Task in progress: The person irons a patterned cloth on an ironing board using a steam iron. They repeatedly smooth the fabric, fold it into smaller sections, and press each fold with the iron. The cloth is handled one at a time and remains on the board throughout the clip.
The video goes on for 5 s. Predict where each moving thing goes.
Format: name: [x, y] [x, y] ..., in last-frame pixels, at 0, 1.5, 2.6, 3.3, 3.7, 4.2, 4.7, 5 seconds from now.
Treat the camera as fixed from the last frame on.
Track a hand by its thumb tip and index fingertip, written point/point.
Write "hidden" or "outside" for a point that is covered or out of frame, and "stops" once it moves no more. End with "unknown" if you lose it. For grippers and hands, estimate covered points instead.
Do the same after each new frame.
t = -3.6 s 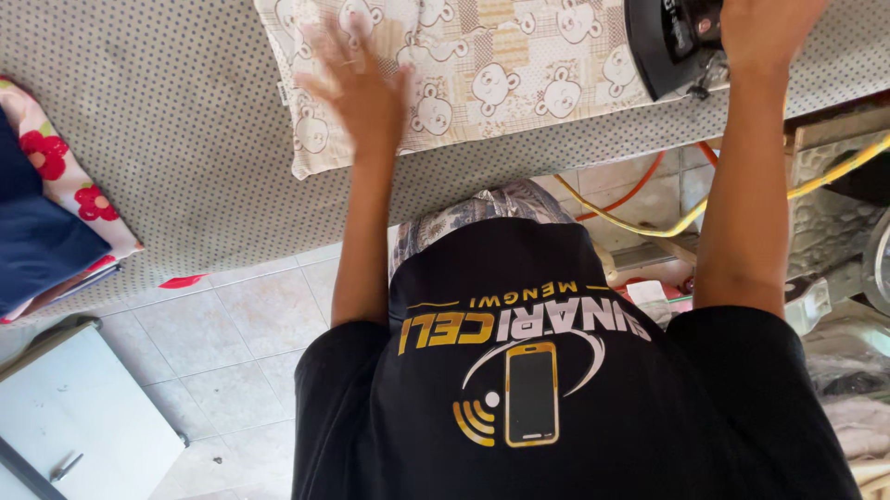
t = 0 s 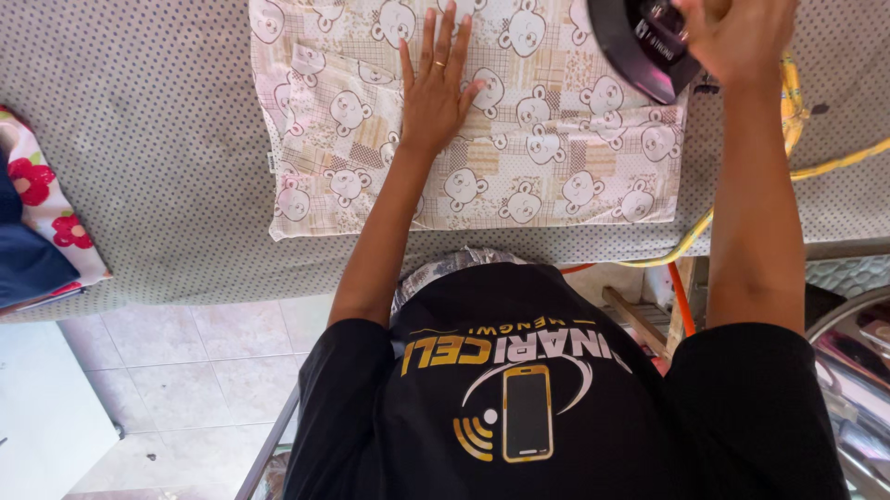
beige bear-print cloth: [470, 104] [470, 104] hidden [475, 129] [459, 149] [471, 140] stops
black steam iron with wooden handle: [654, 39] [546, 40] [809, 44] [809, 44] hidden hidden hidden [632, 111]
left hand: [486, 80]/[466, 24] [315, 39]/[301, 7] unknown
right hand: [683, 16]/outside [569, 30]/outside unknown

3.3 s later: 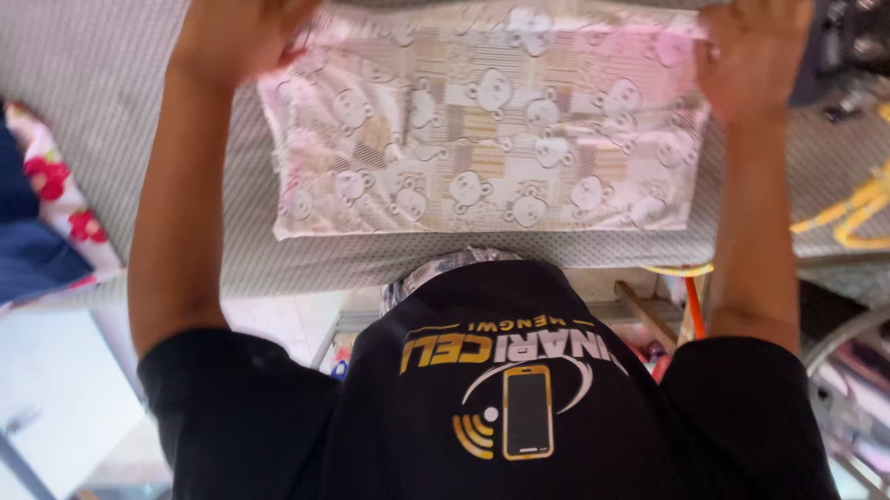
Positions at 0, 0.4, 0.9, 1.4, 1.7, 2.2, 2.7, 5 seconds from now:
beige bear-print cloth: [487, 122] [475, 154] [485, 146] [472, 145] stops
black steam iron with wooden handle: [841, 49] hidden hidden hidden [649, 107] [616, 95] [574, 79] [493, 96]
right hand: [709, 54]/[707, 41] [671, 130]/[661, 116] unknown

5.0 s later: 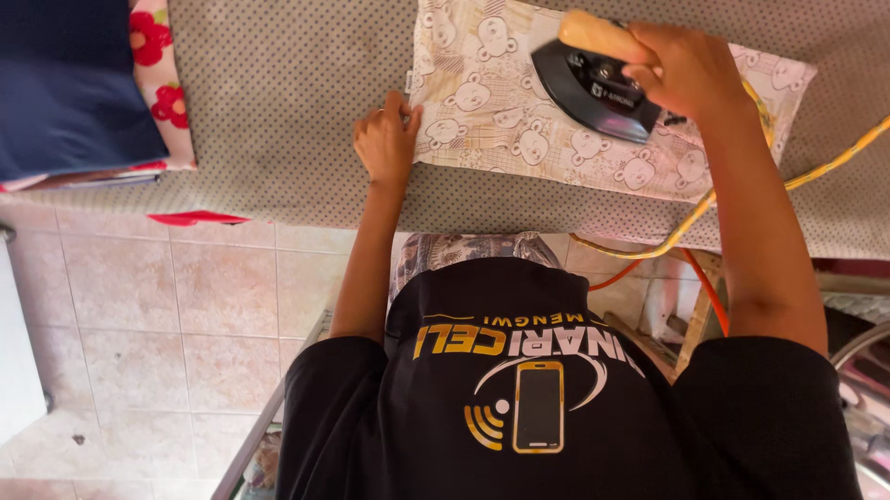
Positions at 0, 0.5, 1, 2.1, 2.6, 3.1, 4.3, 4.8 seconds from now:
black steam iron with wooden handle: [601, 81] [607, 89] [716, 93] [650, 87] [667, 89] [661, 103] hidden [731, 132]
left hand: [420, 109]/[403, 113] [415, 85]/[426, 57] [420, 28]/outside [475, 109]/[436, 22] [436, 94]/[408, 46] [445, 108]/[403, 43] [495, 95]/[454, 41] [488, 98]/[447, 41]
right hand: [632, 78]/[646, 49] [655, 89]/[678, 54] [791, 73]/[827, 62] [698, 84]/[716, 55] [723, 88]/[746, 69] [716, 100]/[736, 92] unknown

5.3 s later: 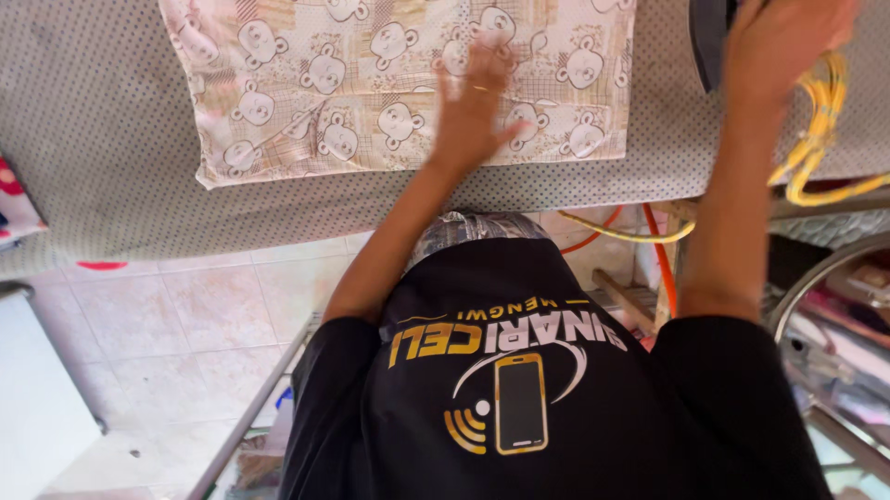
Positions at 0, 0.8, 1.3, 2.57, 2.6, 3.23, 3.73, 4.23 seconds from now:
beige bear-print cloth: [406, 81] [388, 86] [342, 96] [344, 91] [341, 89] [338, 79] [331, 73] [319, 79]
black steam iron with wooden handle: [730, 31] [749, 31] stops
left hand: [524, 124]/[506, 51] [491, 108]/[487, 64] [331, 44]/[323, 22] [340, 39]/[324, 38] [324, 42]/[308, 41] [285, 38]/[262, 42] [236, 10]/outside [372, 39]/outside
right hand: [730, 13]/outside [582, 83]/[601, 67] [396, 79]/[412, 59] [431, 115]/[436, 108] [429, 115]/[433, 108] [419, 116]/[426, 108] [417, 115]/[425, 107] [422, 129]/[441, 110]

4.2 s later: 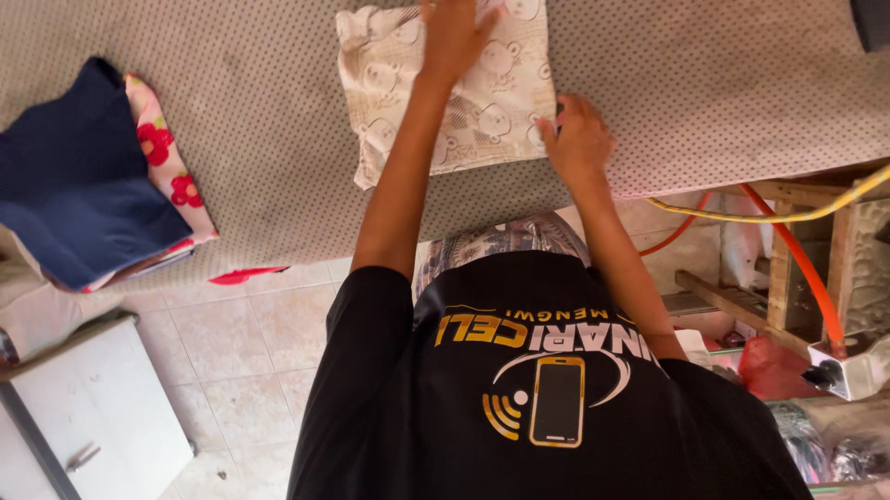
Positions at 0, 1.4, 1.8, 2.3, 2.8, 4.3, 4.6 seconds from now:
beige bear-print cloth: [448, 86] outside outside [664, 1] stops
black steam iron with wooden handle: [872, 21] [872, 21] [872, 21] outside outside [653, 3] outside
left hand: [501, 44]/[491, 5] outside [566, 99]/[566, 78] [609, 52]/[618, 11] [596, 47]/[561, 7] [568, 67]/[557, 72] [571, 70]/[558, 80]
right hand: [542, 126]/[561, 106] outside [699, 92]/[699, 75] outside outside outside outside

